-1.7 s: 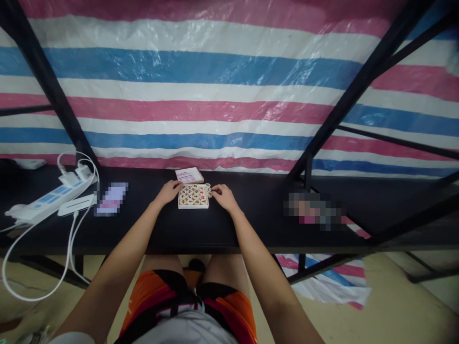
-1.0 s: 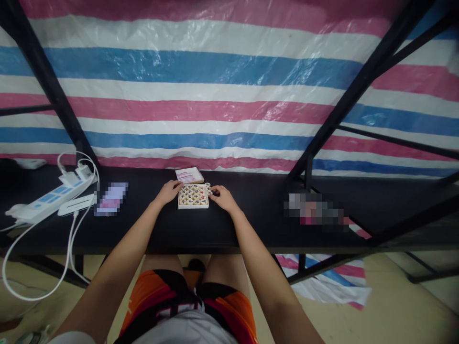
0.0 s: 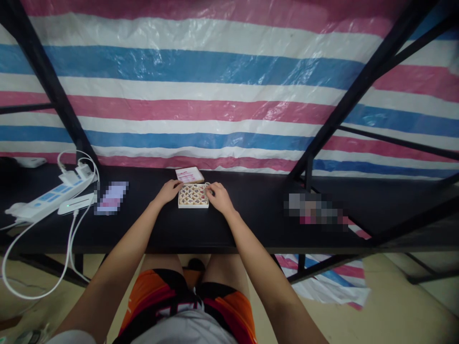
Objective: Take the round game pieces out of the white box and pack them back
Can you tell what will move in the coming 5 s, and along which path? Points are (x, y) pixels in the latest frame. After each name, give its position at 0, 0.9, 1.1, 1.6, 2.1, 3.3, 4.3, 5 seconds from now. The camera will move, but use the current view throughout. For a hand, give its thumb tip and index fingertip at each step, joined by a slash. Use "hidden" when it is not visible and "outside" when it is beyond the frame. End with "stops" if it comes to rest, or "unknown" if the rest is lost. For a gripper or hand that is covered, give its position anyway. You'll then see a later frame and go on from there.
round cream game piece: hidden hidden hidden (197, 197) (212, 190) (212, 198) stops
right hand: (207, 191)/(205, 192) (195, 200)/(196, 197) (197, 199)/(198, 199) (194, 204)/(194, 199) (211, 189)/(210, 186) (210, 191)/(211, 193) (218, 187)/(218, 183) (221, 192)/(216, 185)

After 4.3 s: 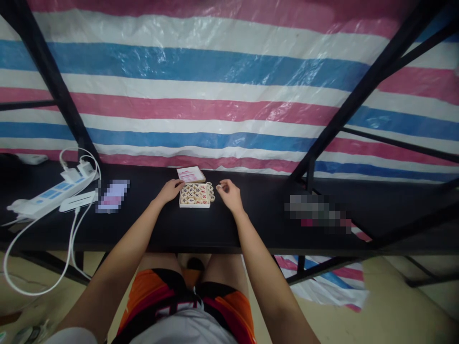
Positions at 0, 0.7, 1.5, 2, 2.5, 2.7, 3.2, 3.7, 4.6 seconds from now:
right hand: (219, 187)/(219, 183) (222, 192)/(217, 184) (219, 193)/(212, 185) (220, 194)/(213, 186) (220, 193)/(213, 186) (220, 192)/(213, 185) (219, 192)/(213, 184) (213, 191)/(209, 187) (203, 192)/(204, 189)

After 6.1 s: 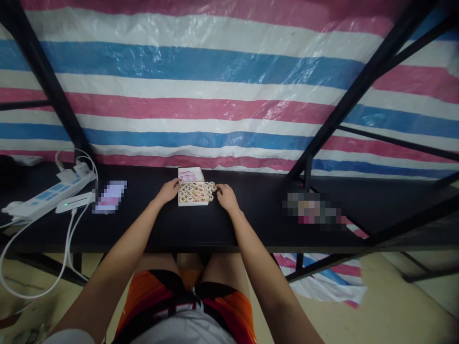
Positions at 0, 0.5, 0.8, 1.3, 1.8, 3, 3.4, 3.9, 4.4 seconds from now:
round cream game piece: hidden hidden hidden hidden (196, 195) (216, 192) stops
round cream game piece: hidden hidden hidden hidden hidden hidden hidden (192, 196) (230, 190)
right hand: (220, 192)/(214, 187) (219, 193)/(214, 189) (219, 192)/(214, 188) (194, 198)/(191, 194) (195, 198)/(194, 194) (219, 189)/(215, 191) (190, 202)/(188, 199) (191, 200)/(193, 199) (227, 190)/(227, 189)

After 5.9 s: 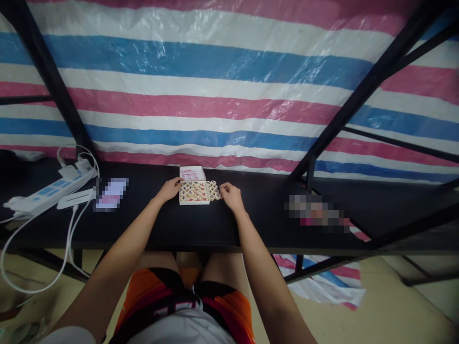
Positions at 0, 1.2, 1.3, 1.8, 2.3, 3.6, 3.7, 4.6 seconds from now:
round cream game piece: hidden hidden hidden hidden (185, 199) (220, 184) stops
right hand: (222, 189)/(219, 189) (185, 208)/(181, 200) (184, 211)/(179, 201) (184, 210)/(180, 202) (183, 208)/(180, 202) (227, 192)/(219, 182) stops

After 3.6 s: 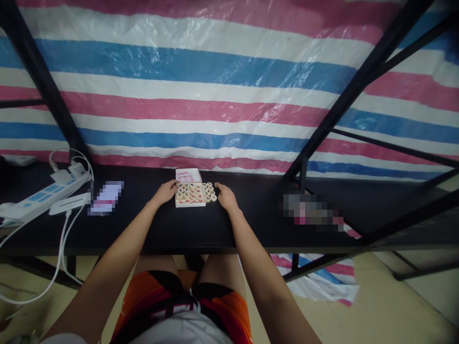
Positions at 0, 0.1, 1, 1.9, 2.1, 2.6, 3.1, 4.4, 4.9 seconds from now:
right hand: (223, 194)/(215, 183) (222, 194)/(214, 183) (222, 195)/(213, 185) (205, 190)/(204, 185) (205, 189)/(204, 186) (210, 186)/(207, 186) (220, 186)/(217, 187) (208, 189)/(205, 188) (182, 209)/(178, 202)

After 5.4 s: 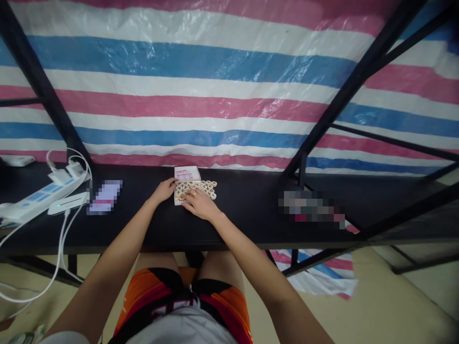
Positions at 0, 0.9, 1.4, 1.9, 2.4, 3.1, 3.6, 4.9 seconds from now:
round cream game piece: (183, 198) (197, 189) (221, 187) (217, 188) stops
right hand: (182, 204)/(180, 198) (198, 191)/(192, 188) (228, 189)/(224, 184) (222, 190)/(217, 188) (221, 190)/(215, 188) stops

